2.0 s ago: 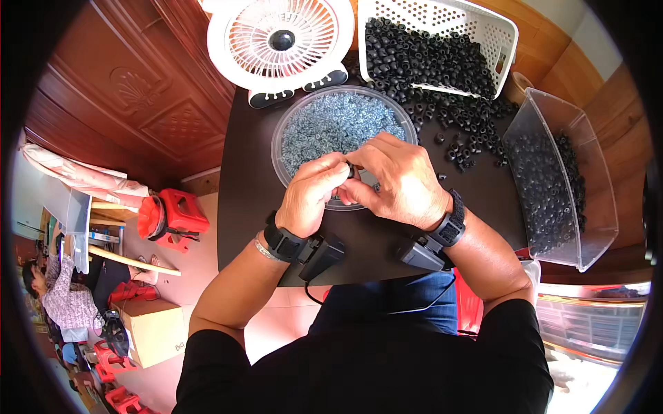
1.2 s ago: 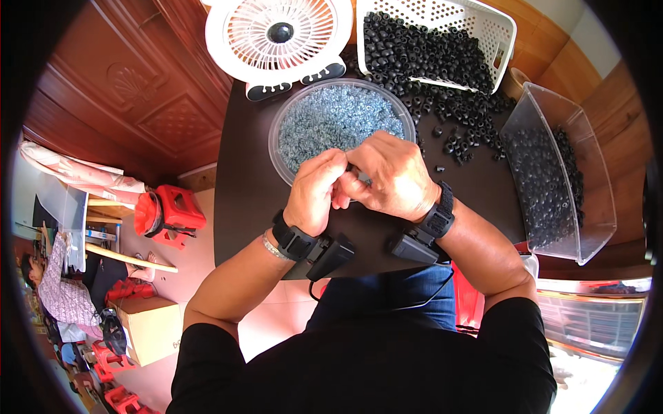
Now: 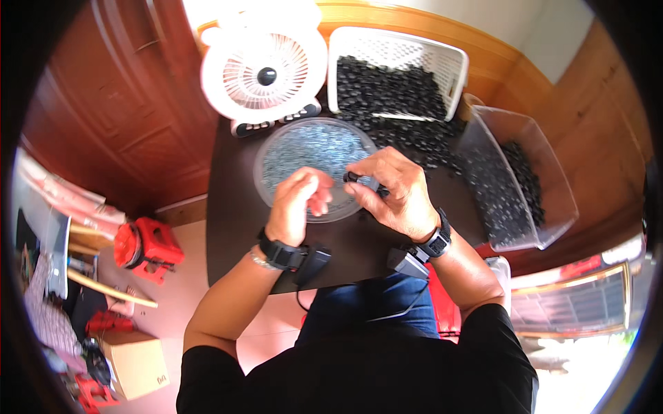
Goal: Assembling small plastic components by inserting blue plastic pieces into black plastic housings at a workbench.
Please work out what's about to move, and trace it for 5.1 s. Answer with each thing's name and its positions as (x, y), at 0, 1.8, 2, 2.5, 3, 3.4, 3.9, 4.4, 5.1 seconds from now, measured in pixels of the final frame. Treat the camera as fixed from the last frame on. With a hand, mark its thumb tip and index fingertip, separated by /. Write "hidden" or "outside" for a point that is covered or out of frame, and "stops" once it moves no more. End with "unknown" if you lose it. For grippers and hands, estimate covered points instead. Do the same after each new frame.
black plastic housing: hidden (381, 149) (333, 178) (324, 180) (302, 167) (303, 170) (318, 179) stops
left hand: (311, 174)/(328, 184) (320, 178)/(332, 186) (322, 180)/(334, 175) (316, 172)/(330, 182) (293, 162)/(304, 173) (296, 164)/(306, 176) (311, 173)/(323, 183) (312, 172)/(329, 182) (310, 175)/(326, 176)
right hand: (354, 186)/(357, 168) (386, 156)/(385, 146) (338, 182)/(331, 165) (328, 193)/(324, 171) (338, 175)/(338, 165) (337, 166)/(339, 163) (335, 160)/(331, 154) (327, 173)/(324, 166) (323, 189)/(318, 168)

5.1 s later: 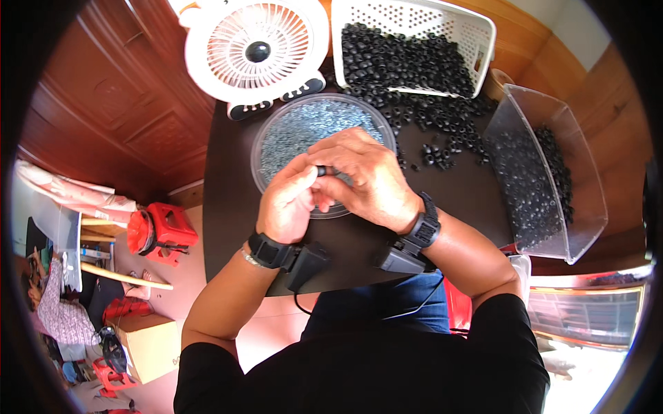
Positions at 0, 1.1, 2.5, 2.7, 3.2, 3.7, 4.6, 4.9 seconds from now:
right hand: (325, 182)/(317, 159) (434, 180)/(434, 173) (337, 156)/(338, 152) (337, 165)/(335, 161) (334, 160)/(322, 152) (334, 162)/(330, 158) (333, 166)/(332, 164) (334, 166)/(333, 164)

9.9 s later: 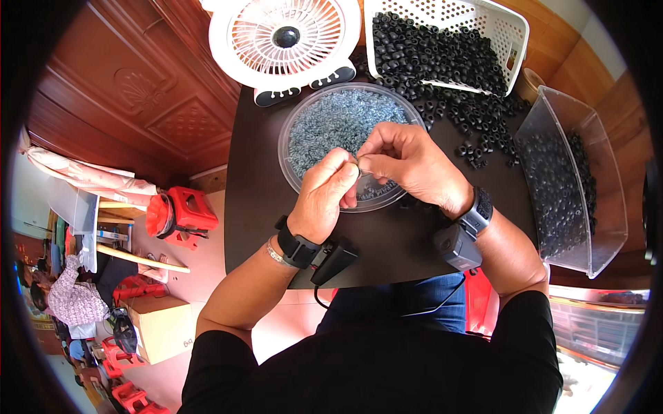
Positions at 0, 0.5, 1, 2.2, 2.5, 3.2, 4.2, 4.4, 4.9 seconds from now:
left hand: (353, 163)/(359, 174) (351, 162)/(357, 176) (348, 158)/(357, 171) (370, 146)/(375, 162) (370, 146)/(374, 162) (368, 146)/(372, 160) (367, 147)/(372, 161) (369, 148)/(374, 162) (378, 154)/(385, 163)
right hand: (364, 163)/(364, 162) (362, 164)/(363, 164) (361, 160)/(361, 160) (399, 141)/(399, 139) (394, 141)/(395, 141) (401, 134)/(403, 134) (401, 133)/(400, 132) (402, 134)/(401, 132) (395, 138)/(393, 138)

